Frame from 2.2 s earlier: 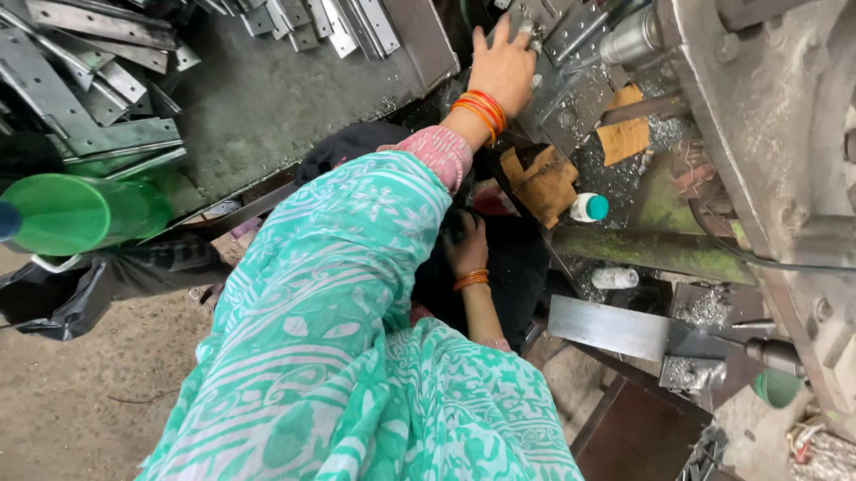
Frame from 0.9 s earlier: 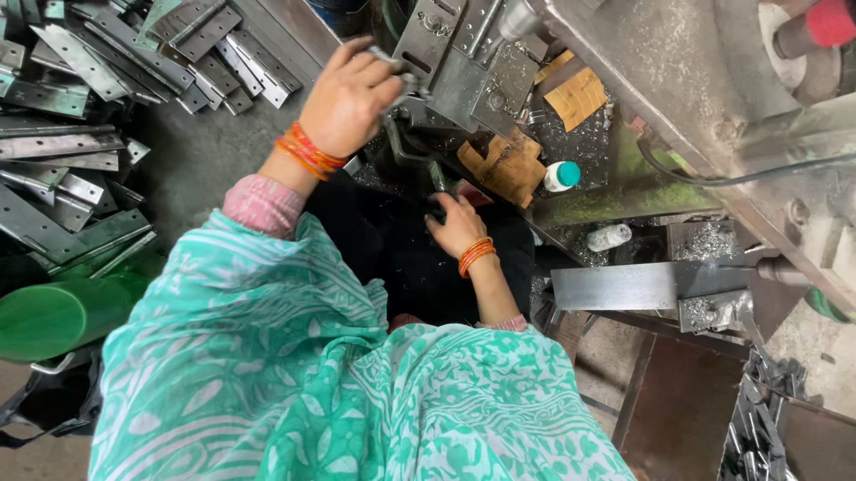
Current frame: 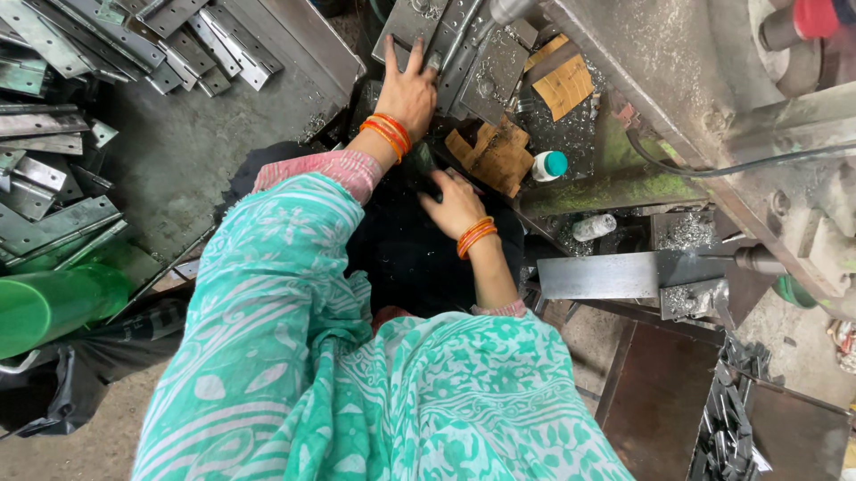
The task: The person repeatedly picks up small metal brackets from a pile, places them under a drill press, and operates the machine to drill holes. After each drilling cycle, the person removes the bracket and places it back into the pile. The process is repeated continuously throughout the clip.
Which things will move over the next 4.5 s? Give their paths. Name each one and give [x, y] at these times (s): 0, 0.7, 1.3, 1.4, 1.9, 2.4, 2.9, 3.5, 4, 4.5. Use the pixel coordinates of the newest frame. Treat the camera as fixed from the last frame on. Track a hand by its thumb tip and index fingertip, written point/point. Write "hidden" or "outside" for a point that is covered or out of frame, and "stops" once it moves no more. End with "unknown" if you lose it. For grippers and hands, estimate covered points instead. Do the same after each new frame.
steel hinge bracket: [452, 59] [458, 51] [457, 36] [459, 37] [465, 26] [468, 14] [468, 6] [446, 71] [440, 64] [447, 78]
drill press feed lever: [428, 171] [423, 192] [416, 209] [419, 200] [413, 209] [425, 183] [410, 205] [427, 181] [436, 194] [436, 194]
left hand: [424, 109]/[425, 92] [435, 93]/[430, 86] [438, 87]/[436, 77] [440, 81]/[436, 71] [444, 74]/[442, 68] [453, 65]/[441, 64] [449, 56]/[441, 51] [419, 121]/[417, 109] [420, 87]/[417, 74] [425, 64]/[416, 35]
right hand: [422, 198]/[430, 174] [415, 224]/[422, 199] [405, 235]/[411, 213] [412, 229]/[421, 202] [404, 234]/[407, 215] [425, 212]/[434, 190] [403, 233]/[408, 211] [422, 205]/[430, 182] [458, 160]/[468, 138] [477, 120]/[485, 110]

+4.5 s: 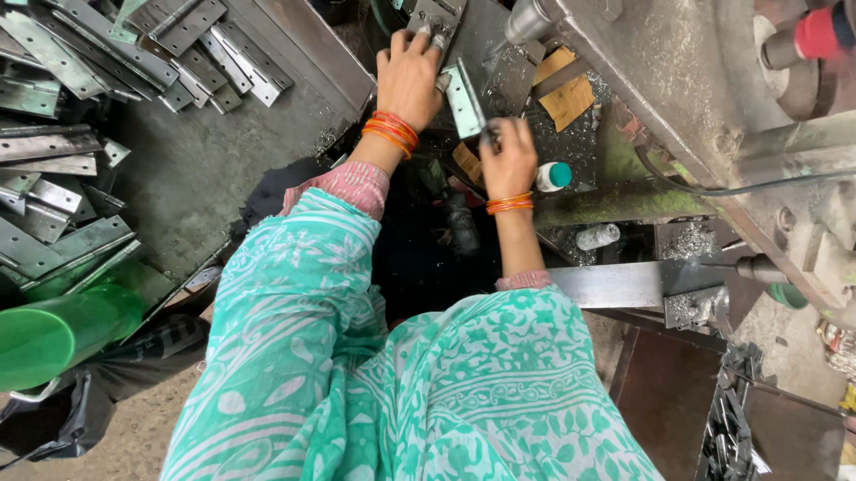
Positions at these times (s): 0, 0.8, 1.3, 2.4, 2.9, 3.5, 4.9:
steel hinge bracket: [463, 99] [471, 76] [471, 59] [475, 42] [484, 31] stops
drill press feed lever: [455, 208] [432, 218] [437, 199] [426, 210] [427, 221] [429, 196] [428, 192]
left hand: [439, 83]/[431, 56] [442, 120]/[446, 104] [454, 98]/[449, 92] [459, 95]/[448, 86] [465, 72]/[453, 64] [282, 103]/[265, 91] [255, 146]/[250, 133]
right hand: [488, 138]/[496, 129] [418, 245]/[424, 220] [433, 229]/[440, 206] [422, 235]/[426, 209] [413, 239]/[419, 220] [431, 212]/[431, 196] [429, 213]/[433, 194]

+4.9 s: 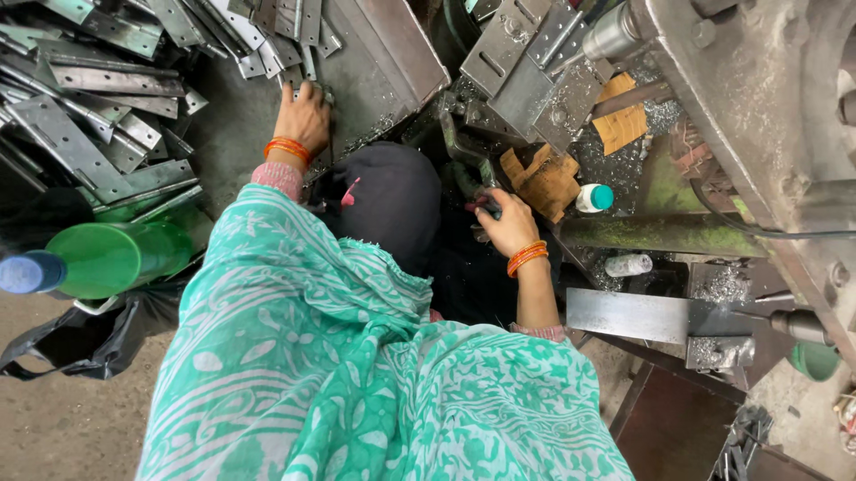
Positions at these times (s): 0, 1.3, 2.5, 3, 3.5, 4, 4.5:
steel hinge bracket: hidden [271, 180] [451, 15] [535, 85] [553, 79] [555, 65] [558, 57]
drill press feed lever: [486, 187] [498, 184] [497, 188] [500, 186] [487, 203] [495, 185] [477, 208]
left hand: [324, 114]/[322, 101] [269, 176]/[255, 139] [455, 42]/[448, 2] [503, 117]/[513, 104] [502, 123]/[525, 111] [524, 104]/[520, 91] [525, 98]/[519, 90]
right hand: [480, 209]/[487, 191] [482, 213]/[490, 195] [480, 217]/[488, 196] [480, 220]/[494, 197] [469, 236]/[479, 213] [483, 217]/[496, 196] [460, 234]/[470, 212]

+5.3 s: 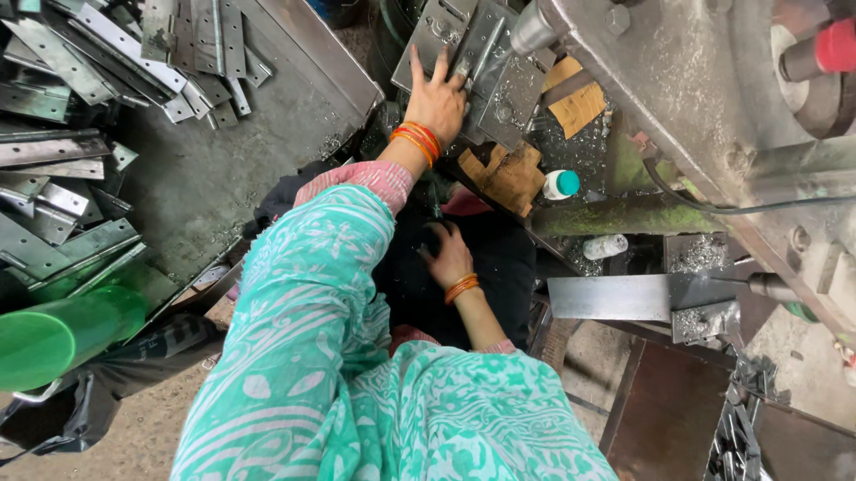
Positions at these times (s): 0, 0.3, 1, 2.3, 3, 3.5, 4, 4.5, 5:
steel hinge bracket: [487, 47] [485, 44] [479, 55] [470, 110] [476, 77] [474, 67] [475, 60] [471, 57] [474, 48]
drill press feed lever: [435, 219] [438, 211] [437, 200] [456, 223] [441, 211] [443, 196] [437, 210] [428, 230] [438, 201]
left hand: [467, 100]/[460, 86] [467, 84]/[456, 79] [451, 105]/[448, 97] [436, 91]/[433, 59] [451, 130]/[448, 109] [447, 110]/[444, 102] [453, 100]/[448, 95] [452, 102]/[446, 94] [455, 89]/[451, 86]
right hand: [423, 246]/[429, 221] [431, 235]/[439, 215] [431, 231]/[439, 206] [482, 151]/[489, 131] [432, 238]/[442, 214] [440, 224]/[450, 200] [435, 234]/[442, 213] [418, 246]/[426, 224] [435, 227]/[445, 201]

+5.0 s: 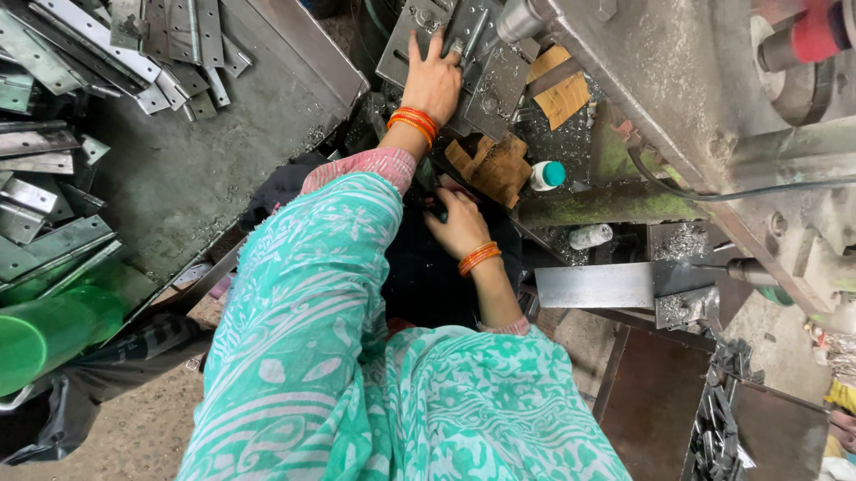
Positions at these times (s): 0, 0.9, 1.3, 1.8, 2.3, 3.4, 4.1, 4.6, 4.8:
steel hinge bracket: [473, 36] [488, 14] [486, 9] [486, 9] [486, 9] [486, 9] [486, 9] [486, 9] hidden
steel hinge bracket: hidden hidden hidden hidden hidden [466, 85] [467, 64] [469, 47] [470, 51]
drill press feed lever: [432, 191] [418, 215] [422, 206] [431, 183] [429, 180] [440, 179] [422, 204] [427, 195] [419, 209]
left hand: [453, 77]/[450, 74] [466, 68]/[453, 64] [421, 52]/[413, 30] unknown
right hand: [428, 217]/[439, 192] [412, 236]/[419, 214] [423, 229]/[428, 204] [428, 204]/[433, 182] [426, 205]/[429, 183] [431, 207]/[442, 183] [408, 234]/[416, 209] [418, 221]/[426, 200] [404, 235]/[409, 213]

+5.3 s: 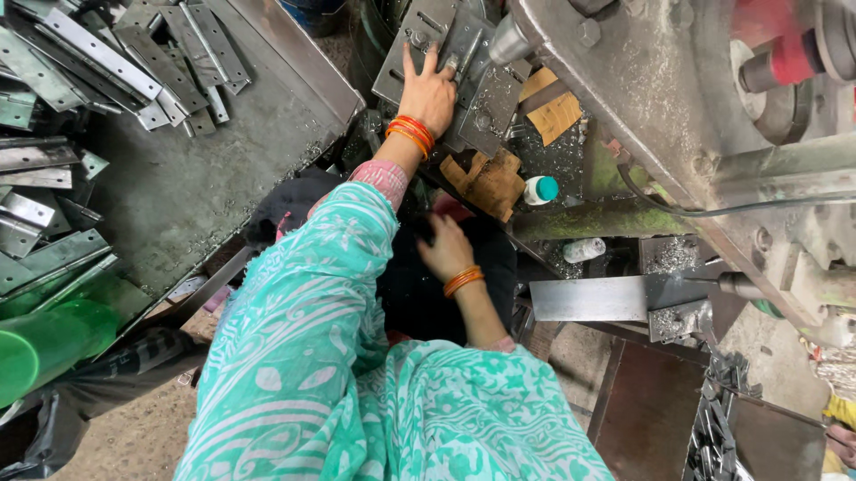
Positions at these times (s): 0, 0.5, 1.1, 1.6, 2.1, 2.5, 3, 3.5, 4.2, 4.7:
steel hinge bracket: [469, 53] [473, 46] [480, 45] [458, 83] [457, 87] [449, 115] [454, 140] [455, 121] [462, 97] [456, 86]
drill press feed lever: [423, 214] [429, 200] [416, 227] [429, 199] [431, 198] [436, 198] [449, 226] [449, 226] [426, 222] [429, 205]
left hand: [448, 95]/[445, 92] [451, 94]/[443, 88] [456, 87]/[447, 81] [434, 136]/[423, 123] [432, 149]/[427, 115] [423, 146]/[422, 135] [423, 137]/[428, 122] [426, 96]/[422, 62] [426, 144]/[435, 124] [436, 121]/[431, 115]
right hand: [417, 239]/[425, 217] [424, 230]/[431, 206] [403, 257]/[410, 234] [421, 230]/[429, 207] [421, 231]/[432, 205] [423, 229]/[433, 203] [465, 186]/[483, 160] [470, 165]/[475, 143] [414, 261]/[424, 231] [421, 243]/[431, 217]

